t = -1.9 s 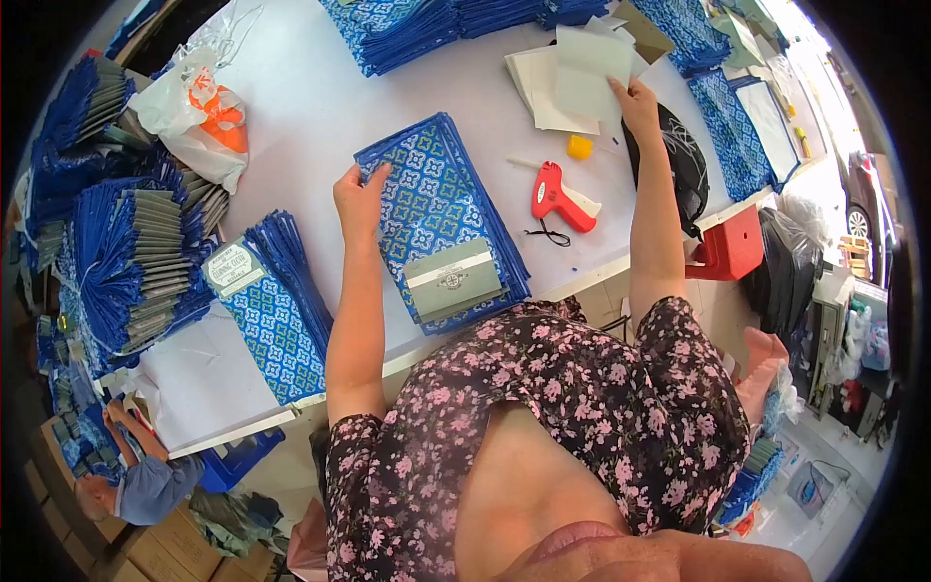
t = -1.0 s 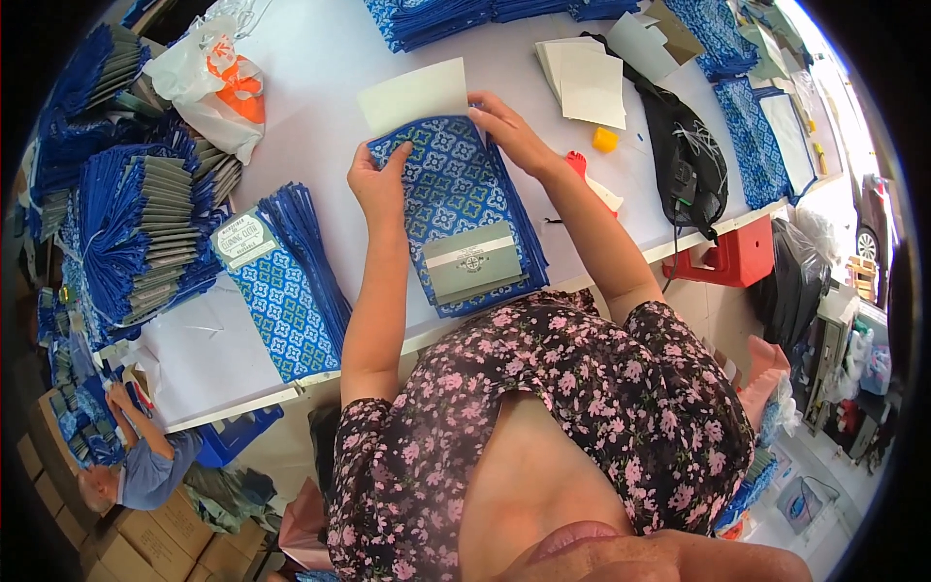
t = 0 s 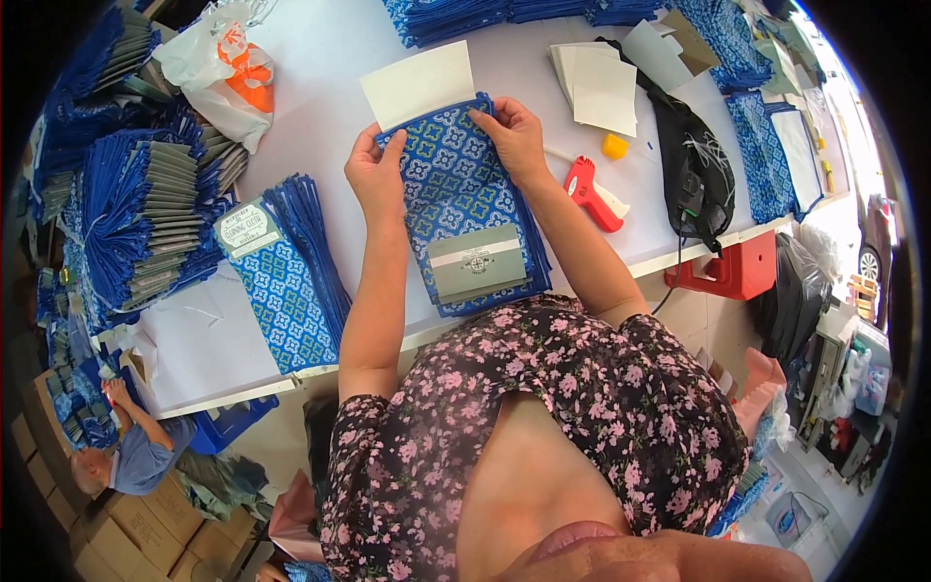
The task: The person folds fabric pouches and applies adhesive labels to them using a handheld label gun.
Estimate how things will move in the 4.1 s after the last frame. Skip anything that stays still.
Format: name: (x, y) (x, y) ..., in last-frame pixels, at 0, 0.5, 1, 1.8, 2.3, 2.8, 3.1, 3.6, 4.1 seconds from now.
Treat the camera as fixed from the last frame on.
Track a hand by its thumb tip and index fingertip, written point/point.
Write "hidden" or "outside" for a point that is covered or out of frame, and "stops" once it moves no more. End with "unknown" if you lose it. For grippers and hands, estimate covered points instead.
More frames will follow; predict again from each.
grey folding label card: (419, 86) (420, 87) (423, 94) (441, 139) (459, 135) (458, 136) (462, 135) (480, 141) (462, 143)
blue patterned cloth: (452, 176) (453, 176) (453, 180) (456, 189) (467, 183) (465, 183) (470, 183) (490, 186) (478, 188)
left hand: (402, 133)/(393, 122) (402, 134)/(393, 121) (398, 140)/(387, 124) (385, 118)/(373, 97) (458, 131)/(455, 120) (458, 131)/(453, 119) (461, 132)/(457, 121) (482, 135)/(478, 127) (468, 134)/(469, 123)
right hand: (473, 114)/(475, 111) (470, 116)/(477, 113) (474, 120)/(463, 103) (466, 131)/(476, 123) (485, 117)/(492, 110) (490, 112)/(493, 108) (498, 122)/(497, 119) (594, 139)/(595, 138) (569, 183)/(579, 169)

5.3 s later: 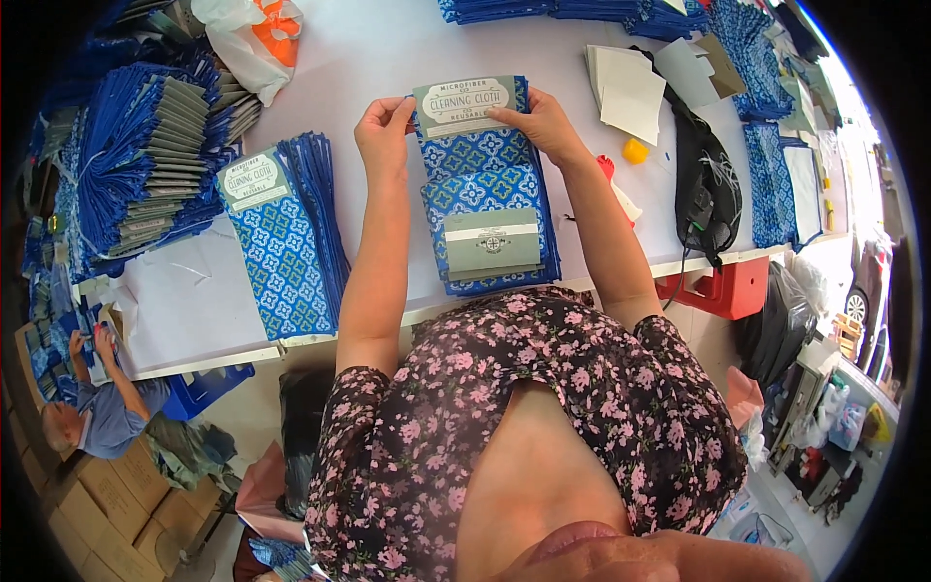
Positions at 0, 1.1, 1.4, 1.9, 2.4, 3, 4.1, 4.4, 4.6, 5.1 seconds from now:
red tagging gun: (608, 176) (608, 176) (608, 176) (608, 176) (620, 186) (585, 156) (529, 159) (530, 156) (530, 153) (558, 153)
grey folding label card: (465, 106) (469, 106) (467, 107) (505, 100) (506, 112) (484, 111) (500, 111) (503, 111) (502, 109) (482, 117)
blue patterned cloth: (476, 154) (478, 153) (476, 153) (505, 152) (515, 159) (493, 157) stops
left hand: (410, 100)/(408, 102) (411, 95)/(412, 97) (409, 97)/(409, 98) (516, 89)/(512, 48) (519, 113)/(517, 101) (501, 113)/(503, 102) (509, 113)/(511, 103) (524, 117)/(519, 107) (521, 115)/(516, 104) (497, 112)/(498, 102)

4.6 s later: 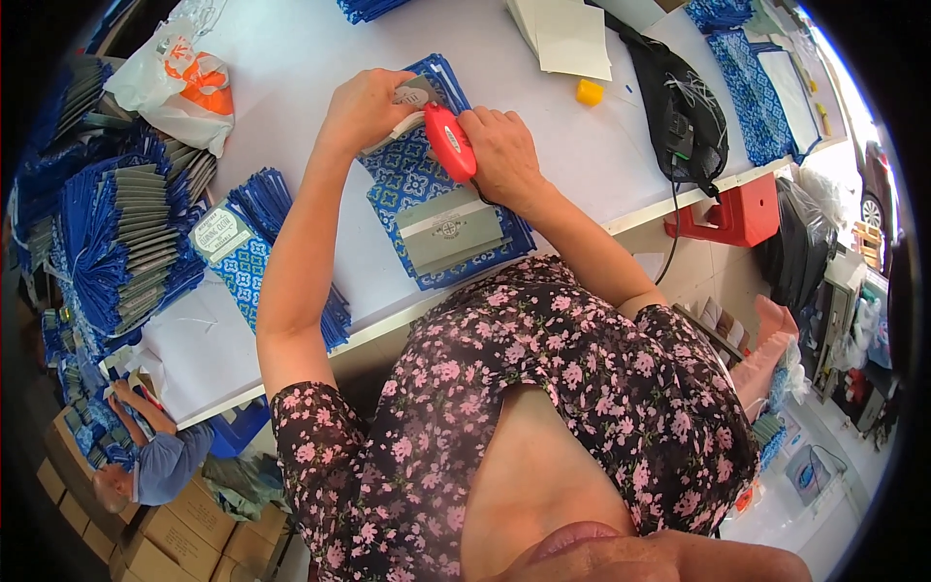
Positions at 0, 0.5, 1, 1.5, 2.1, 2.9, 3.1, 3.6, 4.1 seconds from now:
red tagging gun: (449, 141) (472, 136) (411, 106) (349, 200) (340, 200) (335, 190) (346, 204) (534, 142) (573, 170)
grey folding label card: (407, 100) (398, 111) (394, 102) (394, 101) (396, 102) (393, 107) (386, 106) (456, 225) (457, 220)
blue patterned cloth: (406, 162) (415, 158) (408, 151) (383, 164) (375, 171) (368, 170) (400, 139) (427, 190) (439, 181)
blue patterned cloth: hidden hidden hidden hidden hidden hidden hidden (399, 134) (441, 115)
left hand: (419, 105)/(414, 93) (398, 108)/(398, 95) (356, 126)/(356, 110) (328, 138)/(328, 125) (331, 139)/(330, 125) (334, 144)/(331, 130) (330, 139)/(327, 127) (407, 266)/(415, 249) (399, 102)/(361, 89)
right hand: (459, 150)/(463, 129) (448, 159)/(462, 129) (406, 116)/(415, 92) (387, 188)/(386, 170) (381, 188)/(382, 170) (377, 178)/(377, 162) (396, 195)/(391, 175) (555, 164)/(567, 137) (587, 122)/(602, 103)

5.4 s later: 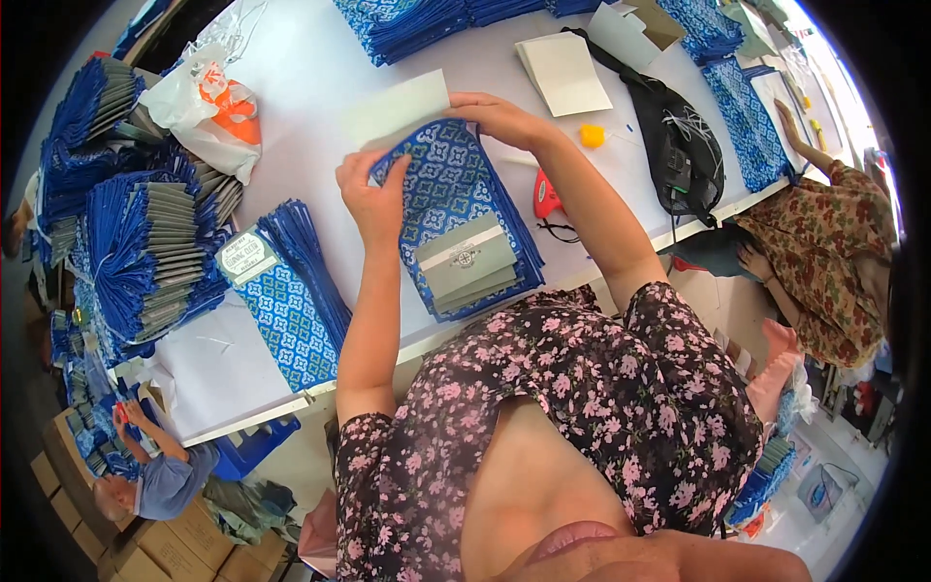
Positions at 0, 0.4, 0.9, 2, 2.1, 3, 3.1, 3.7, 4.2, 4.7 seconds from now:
grey folding label card: (397, 111) (391, 104) (388, 100) (376, 107) (377, 105) (377, 105) (376, 108) (363, 118) (371, 114) (377, 110)
blue patterned cloth: (441, 175) (434, 170) (431, 171) (414, 179) (415, 176) (414, 177) (413, 178) (392, 194) (400, 182) (406, 177)
left hand: (417, 172)/(402, 160) (397, 148)/(382, 142) (392, 149)/(374, 137) (355, 166)/(356, 167) (356, 164)/(357, 165) (350, 163)/(350, 162) (343, 159)/(343, 155) (334, 153)/(336, 151) (338, 169)/(342, 150) (360, 167)/(347, 152)
right hand: (447, 114)/(425, 108) (442, 123)/(452, 109) (448, 122)/(452, 121) (440, 130)/(440, 126) (441, 130)/(441, 124) (437, 130)/(440, 125) (437, 131)/(439, 126) (415, 165)/(416, 154) (424, 135)/(427, 128) (428, 130)/(431, 123)

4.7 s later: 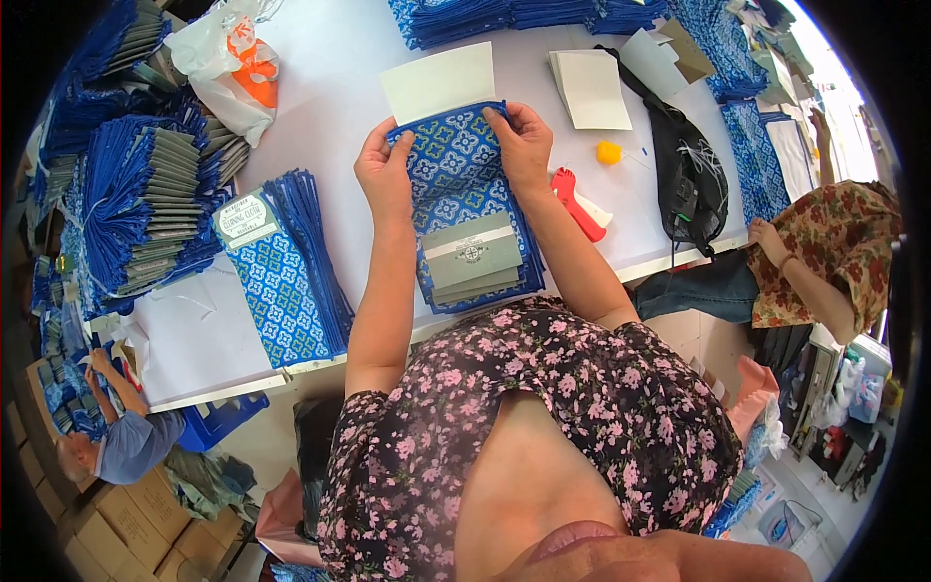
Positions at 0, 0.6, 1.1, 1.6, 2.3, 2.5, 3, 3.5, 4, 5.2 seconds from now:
grey folding label card: (439, 83) (442, 80) (438, 91) (441, 138) (463, 127) (464, 122) (467, 122) (467, 122) (471, 123) (495, 121)
blue patterned cloth: (454, 154) (459, 151) (457, 155) (456, 181) (465, 171) (464, 167) (468, 170) (467, 169) (464, 168) (495, 165)
left hand: (410, 135)/(397, 118) (417, 131)/(405, 116) (409, 135)/(399, 119) (398, 137)/(397, 122) (465, 122)/(461, 110) (465, 117)/(462, 106) (466, 115)/(464, 105) (470, 116)/(467, 104) (473, 116)/(471, 104) (494, 118)/(491, 105)
right hand: (486, 113)/(489, 107) (493, 107)/(500, 104) (492, 111)/(487, 92) (478, 126)/(473, 119) (495, 131)/(501, 102) (498, 157)/(501, 143) (506, 167)/(502, 167) (512, 165)/(509, 154) (458, 223)/(478, 194) (530, 102)/(527, 100)

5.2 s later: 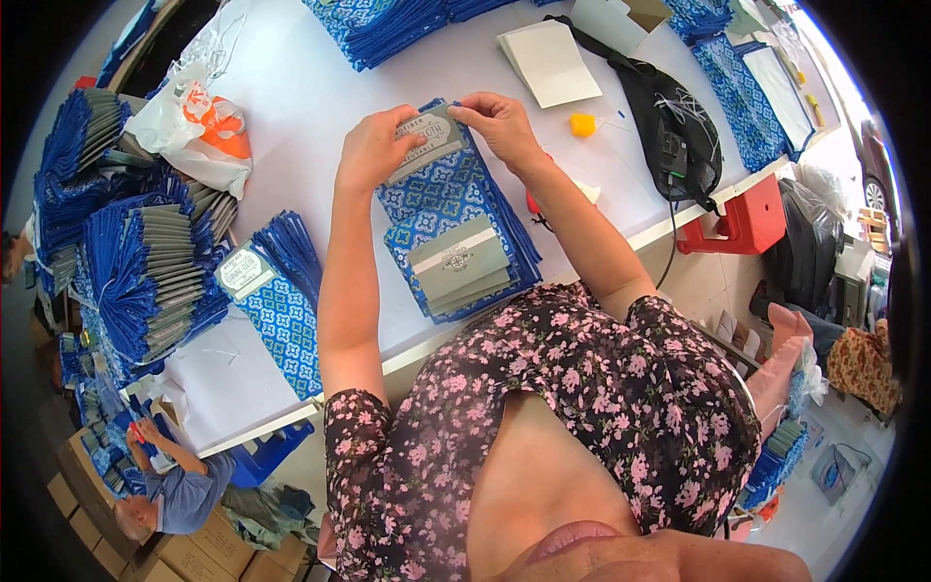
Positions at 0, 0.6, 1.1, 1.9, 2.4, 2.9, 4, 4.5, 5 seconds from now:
red tagging gun: (541, 198) (541, 198) (541, 198) (541, 198) (532, 157) (491, 165) (465, 187) (456, 189) (457, 180)
grey folding label card: (423, 143) (436, 146) (448, 141) (454, 146) (426, 149) (410, 151) (415, 149) stops
blue patterned cloth: (435, 188) (446, 189) (454, 182) (462, 186) (436, 191) (421, 193) (416, 197) stops
left hand: (422, 139)/(417, 125) (433, 143)/(432, 132) (444, 138)/(447, 123) (460, 142)/(455, 134) (432, 145)/(423, 139) (421, 149)/(418, 137) (421, 149)/(417, 135) (430, 157)/(425, 149) (430, 150)/(425, 140)
right hand: (451, 113)/(450, 110) (521, 131)/(522, 127) (478, 121)/(476, 111) (519, 139)/(524, 128) (544, 184)/(546, 155) (466, 186)/(465, 160) (455, 200)/(468, 174) (470, 196)/(467, 176) (466, 192)/(468, 174)

